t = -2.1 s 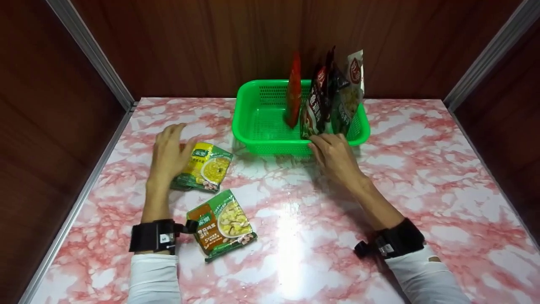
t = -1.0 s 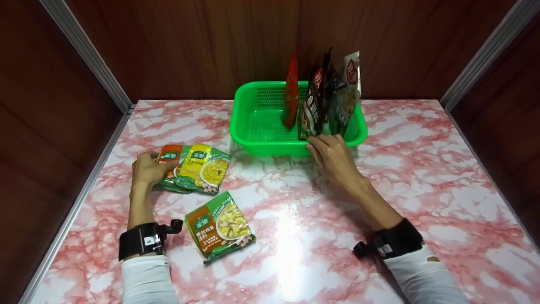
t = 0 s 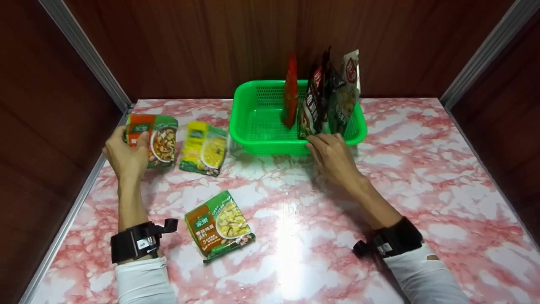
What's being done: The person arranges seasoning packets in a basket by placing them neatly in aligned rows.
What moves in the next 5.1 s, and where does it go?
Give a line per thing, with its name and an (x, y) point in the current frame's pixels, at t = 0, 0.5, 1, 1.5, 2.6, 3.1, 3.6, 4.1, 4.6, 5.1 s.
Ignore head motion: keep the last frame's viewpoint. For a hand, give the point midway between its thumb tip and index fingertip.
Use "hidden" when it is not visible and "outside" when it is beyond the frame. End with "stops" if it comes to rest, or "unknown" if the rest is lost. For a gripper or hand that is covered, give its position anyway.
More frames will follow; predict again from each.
orange and green soup seasoning packet: (153, 140) (171, 122) (215, 123) (243, 134) (289, 163) (290, 164) (291, 163) (303, 153) (311, 145) (314, 137)
left hand: (146, 127) (165, 108) (207, 106) (237, 117) (285, 146) (287, 147) (287, 147) (268, 129) (266, 139) (264, 139)
right hand: (309, 139) (310, 138) (310, 139) (312, 133) (307, 157) (308, 158) (307, 156) (323, 149) (331, 144) (337, 137)

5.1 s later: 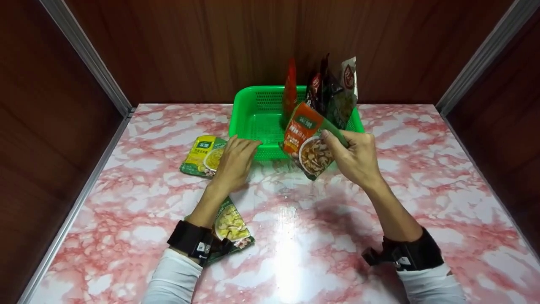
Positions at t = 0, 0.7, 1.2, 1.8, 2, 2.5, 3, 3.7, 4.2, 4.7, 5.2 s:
orange and green soup seasoning packet: (312, 141) (288, 102) (277, 114) (280, 122) stops
right hand: (335, 141) (303, 105) (287, 110) (288, 118) (289, 116) (290, 119) (289, 121) (294, 123) (290, 122) (293, 128) (301, 143)

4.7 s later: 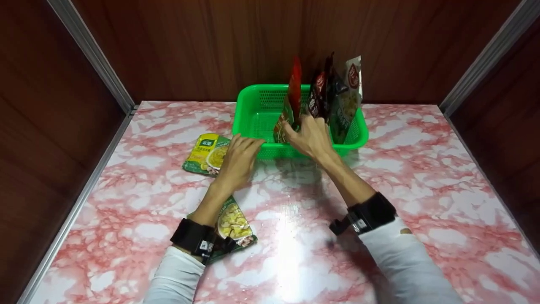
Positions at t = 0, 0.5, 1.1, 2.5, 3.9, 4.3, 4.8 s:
yellow and green corn soup packet: (208, 155) (208, 155) (208, 155) (211, 158) (193, 124) (205, 115) (248, 124)
left hand: (266, 142) (267, 142) (267, 143) (208, 149) (188, 118) (198, 107) (241, 116)
right hand: (296, 127) (305, 142) stops

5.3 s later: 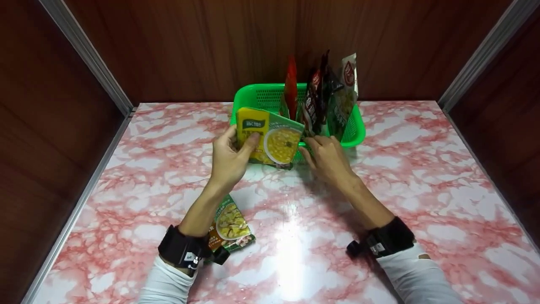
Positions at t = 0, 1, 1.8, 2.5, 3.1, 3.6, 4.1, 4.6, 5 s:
yellow and green corn soup packet: (269, 139) (280, 146) (289, 159) (290, 159) (296, 157) (296, 157) (296, 153) (296, 133) (284, 104)
left hand: (262, 128) (273, 135) (285, 146) (277, 142) (264, 139) stops
right hand: (305, 142) (304, 134) (308, 158) (311, 157) (319, 154) (317, 155) (313, 152) (314, 133) (297, 111)

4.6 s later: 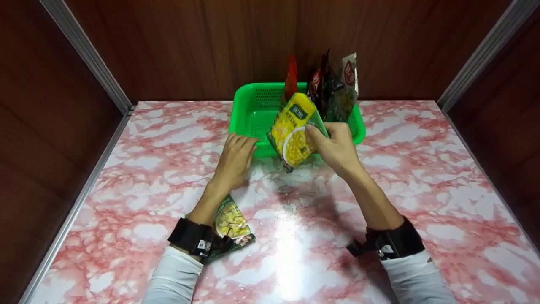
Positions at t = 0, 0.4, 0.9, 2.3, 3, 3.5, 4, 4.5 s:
yellow and green corn soup packet: (296, 132) (284, 103) (270, 106) (270, 117) (273, 119) stops
right hand: (314, 132) (298, 110) (278, 108) (273, 124) (284, 124) (284, 125) (284, 126) (290, 127)

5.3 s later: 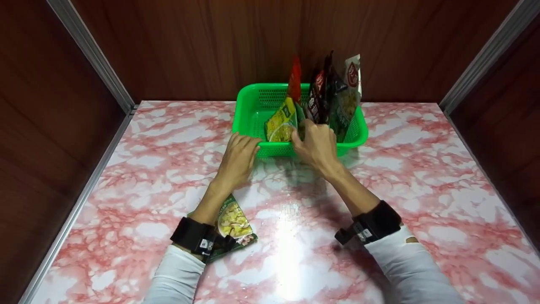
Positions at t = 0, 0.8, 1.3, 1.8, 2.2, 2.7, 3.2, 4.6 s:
brown and green soup seasoning packet: (227, 226) (227, 226) (227, 226) (227, 226) (227, 226) (227, 226) (223, 227) (289, 165)
left hand: (265, 141) (265, 141) (266, 142) (251, 150) (235, 188) (234, 204) (230, 197) (295, 141)
right hand: (301, 125) (309, 139) stops

